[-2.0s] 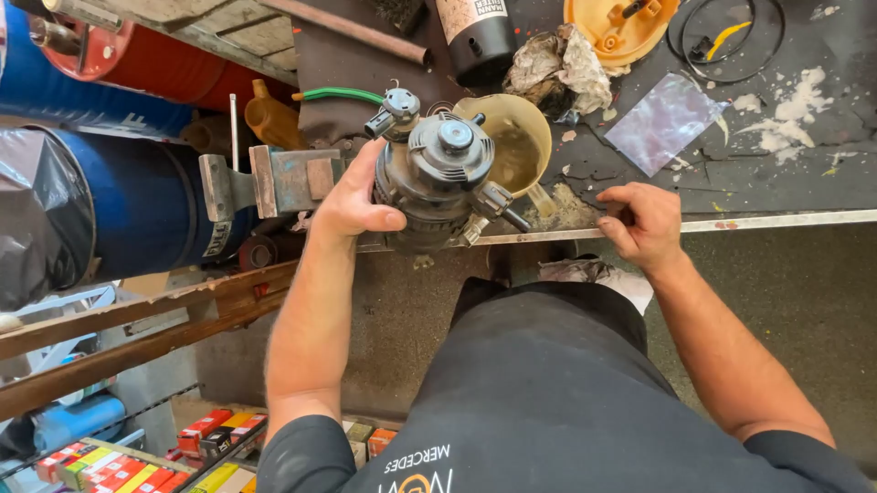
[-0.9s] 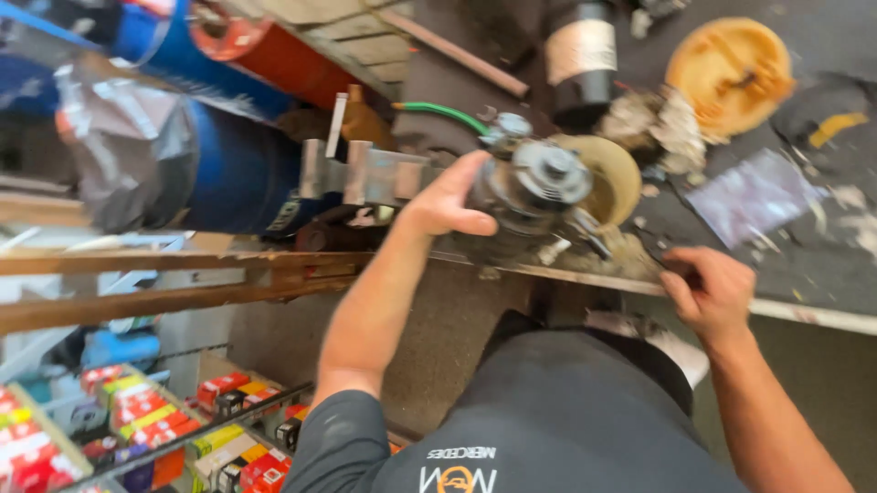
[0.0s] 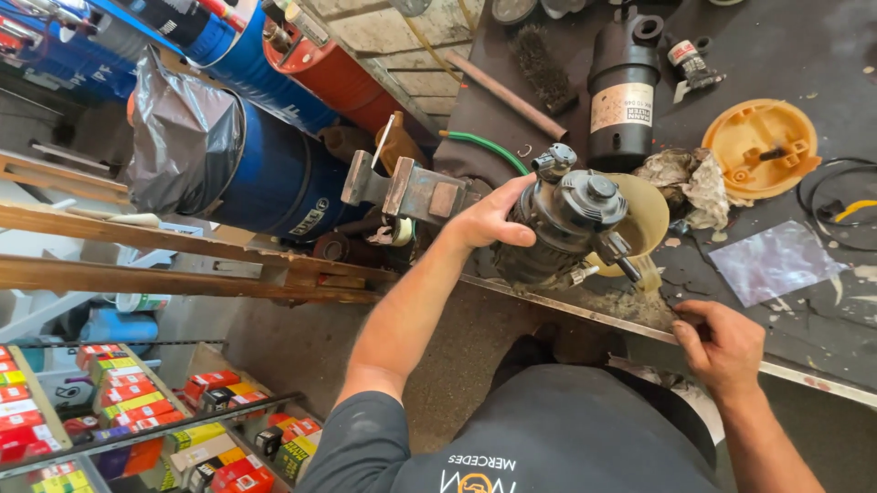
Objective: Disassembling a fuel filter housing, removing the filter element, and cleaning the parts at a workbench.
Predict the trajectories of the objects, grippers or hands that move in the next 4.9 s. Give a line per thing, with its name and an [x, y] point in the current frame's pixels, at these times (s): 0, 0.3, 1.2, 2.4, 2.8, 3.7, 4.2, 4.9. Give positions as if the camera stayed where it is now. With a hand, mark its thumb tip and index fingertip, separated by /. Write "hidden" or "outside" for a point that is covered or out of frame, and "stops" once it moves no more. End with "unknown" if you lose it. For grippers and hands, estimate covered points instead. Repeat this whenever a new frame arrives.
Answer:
black fuel filter housing: [565, 223] [574, 223] [545, 234] [498, 182] [491, 182] [430, 192] [437, 184] [458, 189]
left hand: [535, 234]/[564, 177] [539, 237]/[558, 176] [517, 301]/[565, 194] [504, 246]/[479, 103] [469, 234]/[435, 119] [384, 221]/[369, 134] [377, 191]/[385, 131] [434, 209]/[403, 128]
right hand: [678, 318]/[681, 307] [682, 318]/[683, 307] [669, 318]/[672, 307] [573, 309]/[630, 244] [506, 254]/[537, 144] [564, 175]/[595, 201] [570, 188]/[594, 210] [565, 194]/[581, 233]

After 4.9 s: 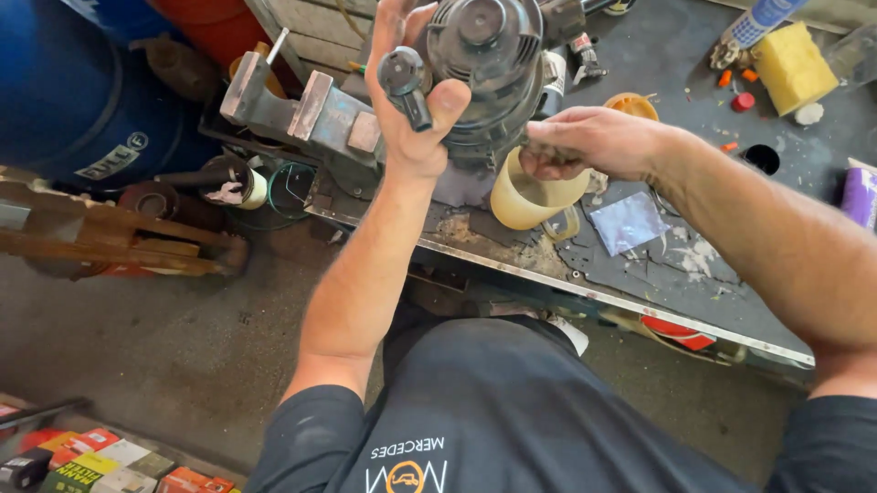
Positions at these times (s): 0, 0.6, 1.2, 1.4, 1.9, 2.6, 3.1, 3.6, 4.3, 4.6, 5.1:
black fuel filter housing: [482, 75] [500, 64] [514, 76] [517, 78] [534, 92] [550, 90] [554, 80] [557, 84] [565, 92] [565, 103] [568, 89]
left hand: [452, 94]/outside [481, 104]/outside [506, 79]/[463, 0] [509, 77]/[461, 3] [528, 103]/[484, 4] [544, 82]/[506, 32] [549, 84]/outside [556, 91]/outside [560, 92]/[521, 36] [563, 98]/[521, 48] [571, 99]/[516, 15]
right hand: [525, 129]/[526, 174] [543, 159]/[537, 169] [528, 169]/[543, 154] [517, 167]/[548, 161] [533, 172]/[543, 187] [527, 172]/[567, 161] [538, 163]/[525, 145] [532, 166]/[528, 153] [533, 174]/[541, 149] [540, 163]/[545, 160] [532, 172]/[532, 151]

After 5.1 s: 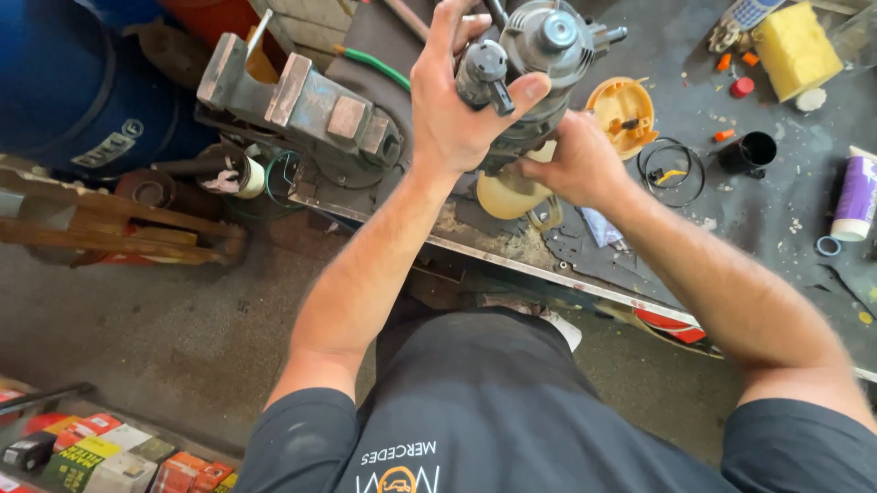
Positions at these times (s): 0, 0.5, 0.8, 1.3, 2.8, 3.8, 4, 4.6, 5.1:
black fuel filter housing: [537, 75] [544, 77] [548, 77] [546, 98] [543, 79] [542, 77] [545, 79] [541, 74] [523, 111]
small drain plug: hidden hidden hidden hidden [580, 158] [569, 172] [566, 175] [544, 186] [606, 203]
left hand: [538, 86]/outside [546, 85]/outside [550, 86]/outside [553, 89]/[508, 59] [539, 91]/outside [548, 92]/[504, 22] [558, 88]/[498, 42] [556, 91]/[509, 49] [546, 93]/[503, 95]
right hand: [515, 163]/[515, 141] [518, 164]/[518, 137] [521, 166]/[535, 145] [525, 163]/[530, 135] [548, 164]/[558, 144] [552, 169]/[563, 161] [552, 170]/[564, 165] [544, 193]/[559, 183] [600, 209]/[608, 201]

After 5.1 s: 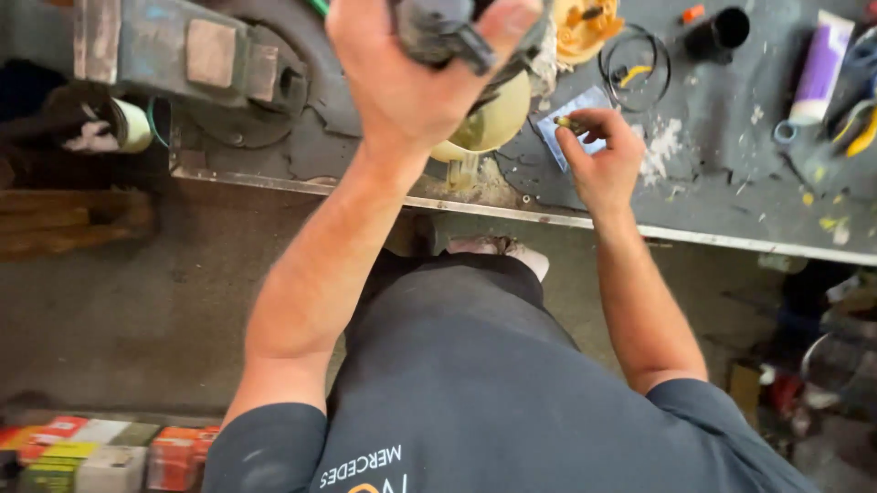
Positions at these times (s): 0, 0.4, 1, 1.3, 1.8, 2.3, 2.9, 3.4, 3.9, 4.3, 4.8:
black fuel filter housing: [480, 38] [523, 16] [535, 2] outside outside [526, 8] outside outside outside outside [521, 5]
crumpled dirty rag: [544, 66] [544, 66] [681, 108] [718, 118] [672, 115] stops
left hand: [516, 8]/[445, 11] [527, 28]/outside [544, 12]/outside [540, 13]/outside outside [549, 18]/outside [538, 14]/outside [511, 23]/outside [527, 21]/outside [529, 18]/outside [543, 25]/outside
right hand: [565, 130]/[573, 120] [535, 85]/[571, 27] [696, 71]/[690, 91] [792, 80]/[762, 108] [762, 192]/[763, 178] [755, 188]/[743, 183] [753, 180]/[748, 185] [747, 171]/[735, 182] [738, 169]/[734, 180] stops

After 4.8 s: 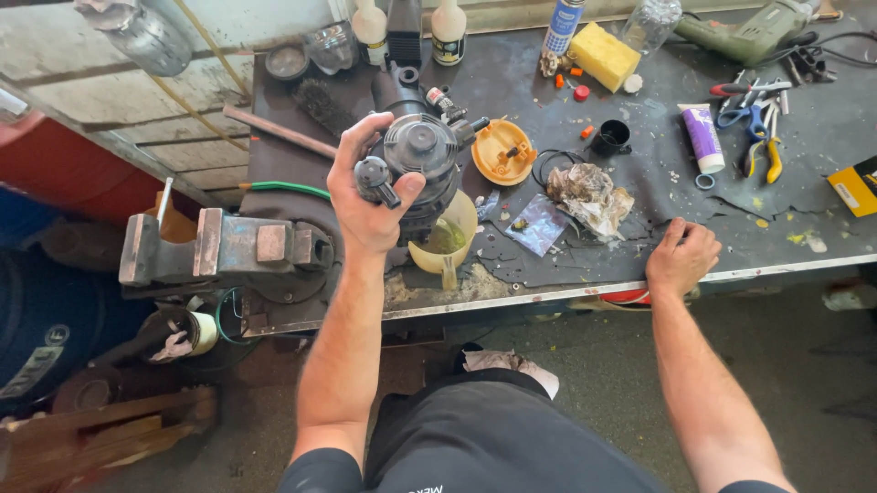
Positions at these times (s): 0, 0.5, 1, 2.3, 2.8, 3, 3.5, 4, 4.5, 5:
black fuel filter housing: [418, 168] [422, 171] [429, 173] [429, 173] [433, 174] [434, 175] [433, 177] [429, 177] [453, 162] [463, 147]
left hand: [427, 173]/[392, 116] [434, 173]/[399, 114] [428, 181]/[402, 129] [430, 181]/[403, 123] [437, 180]/[409, 124] [439, 179]/[408, 120] [435, 182]/[405, 122] [433, 184]/[402, 126] [456, 170]/[426, 113] [473, 162]/[434, 95]

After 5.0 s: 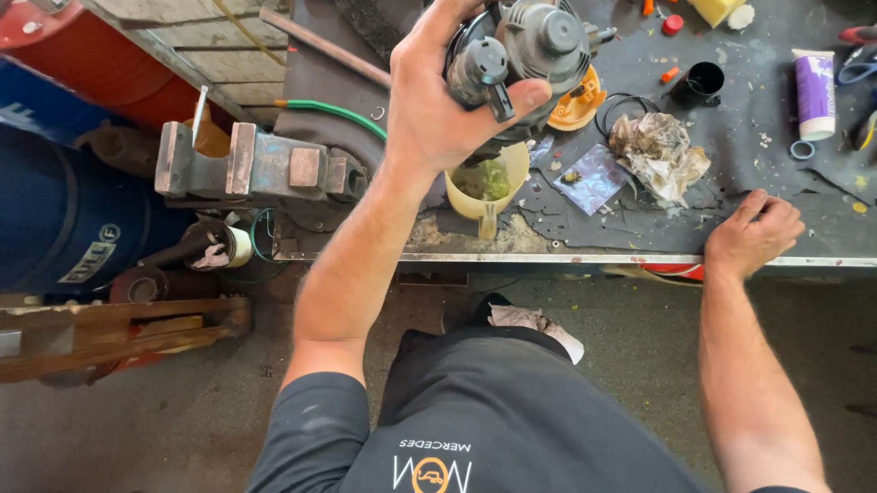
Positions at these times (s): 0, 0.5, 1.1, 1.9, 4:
black fuel filter housing: [532, 68] [535, 84] [522, 81] [485, 80] [492, 125]
left hand: [542, 88]/outside [554, 125]/[511, 13] [525, 103]/[500, 21] [472, 75]/[458, 18] [456, 119]/[430, 99]

